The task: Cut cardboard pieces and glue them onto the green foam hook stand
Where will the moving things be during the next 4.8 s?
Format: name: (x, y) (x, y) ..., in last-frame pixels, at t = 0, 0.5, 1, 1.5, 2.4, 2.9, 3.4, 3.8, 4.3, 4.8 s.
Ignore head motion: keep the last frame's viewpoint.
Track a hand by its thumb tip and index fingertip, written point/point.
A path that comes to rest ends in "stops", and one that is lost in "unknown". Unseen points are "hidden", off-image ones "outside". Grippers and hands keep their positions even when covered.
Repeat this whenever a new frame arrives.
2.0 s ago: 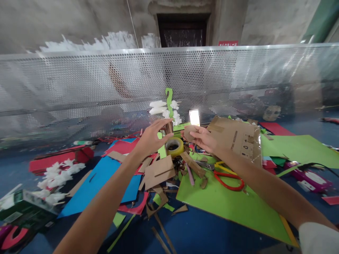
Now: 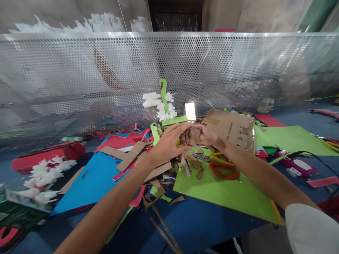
small brown cardboard piece: (193, 135) (178, 128) (176, 127) (176, 128) (178, 123) (176, 126) (179, 125) stops
left hand: (191, 145)/(193, 123) (177, 129)/(174, 123) (172, 126)/(168, 125) (172, 127)/(165, 127) (174, 126)/(171, 121) (171, 124)/(168, 120) (170, 132)/(178, 127) (167, 127)/(170, 122) (169, 128)/(173, 125) (170, 128)/(174, 125)
right hand: (200, 139)/(185, 133) (183, 133)/(178, 125) (180, 131)/(178, 125) (182, 130)/(178, 122) (181, 127)/(180, 117) (180, 127)/(180, 120) (183, 126)/(180, 119) (181, 126)/(181, 118) (184, 128)/(184, 120) (184, 125)/(182, 116)

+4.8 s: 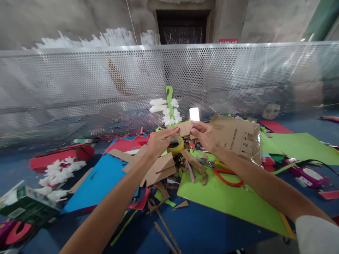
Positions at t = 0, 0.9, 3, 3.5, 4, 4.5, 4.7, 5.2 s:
small brown cardboard piece: (184, 128) (180, 135) (192, 155) (194, 161) (182, 176) stops
green hook stand with cardboard base: (161, 162) (161, 162) (166, 146) (154, 128) (141, 134) stops
left hand: (176, 133)/(179, 130) (180, 135)/(181, 129) (167, 159)/(160, 157) (169, 160)/(162, 151) (165, 157)/(150, 157) (166, 157)/(153, 163) (165, 157)/(157, 162) (163, 157)/(153, 163)
right hand: (189, 130)/(188, 121) (184, 136)/(181, 130) (193, 151)/(189, 147) (192, 157)/(193, 154) (179, 171)/(183, 169) (208, 158)/(211, 153) (200, 158)/(203, 157) (196, 159)/(194, 157)

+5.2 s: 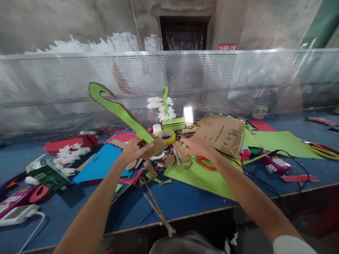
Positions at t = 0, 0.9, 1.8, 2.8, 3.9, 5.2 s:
green hook stand with cardboard base: (132, 123) (138, 123) (141, 124) (140, 123) (140, 123) (125, 123)
blue hot glue gun: hidden hidden hidden hidden (200, 128) (188, 124)
large printed cardboard sheet: (220, 133) (228, 131) (226, 132) hidden (235, 133) (235, 133)
left hand: (153, 144)/(145, 150) (156, 145)/(153, 146) (158, 146)/(153, 149) (158, 147)/(150, 151) (157, 147)/(151, 150) (149, 144)/(138, 149)
right hand: (183, 148)/(181, 147) (207, 131)/(200, 128) (201, 141)/(200, 138) unknown

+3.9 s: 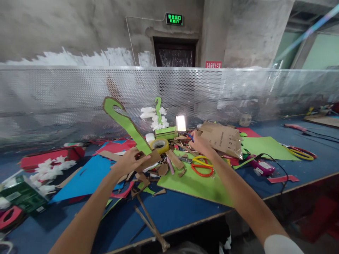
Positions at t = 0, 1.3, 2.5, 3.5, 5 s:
green hook stand with cardboard base: (133, 133) (118, 133) (129, 133) (163, 133) (144, 128)
blue hot glue gun: (192, 136) (180, 132) (198, 132) hidden (200, 129)
left hand: (150, 156)/(144, 159) (142, 153)/(130, 159) (149, 159)/(143, 159) (168, 142)/(162, 142) (155, 150)/(149, 153)
right hand: (191, 141)/(192, 136) (177, 137)/(179, 136) (192, 136)/(197, 139) unknown

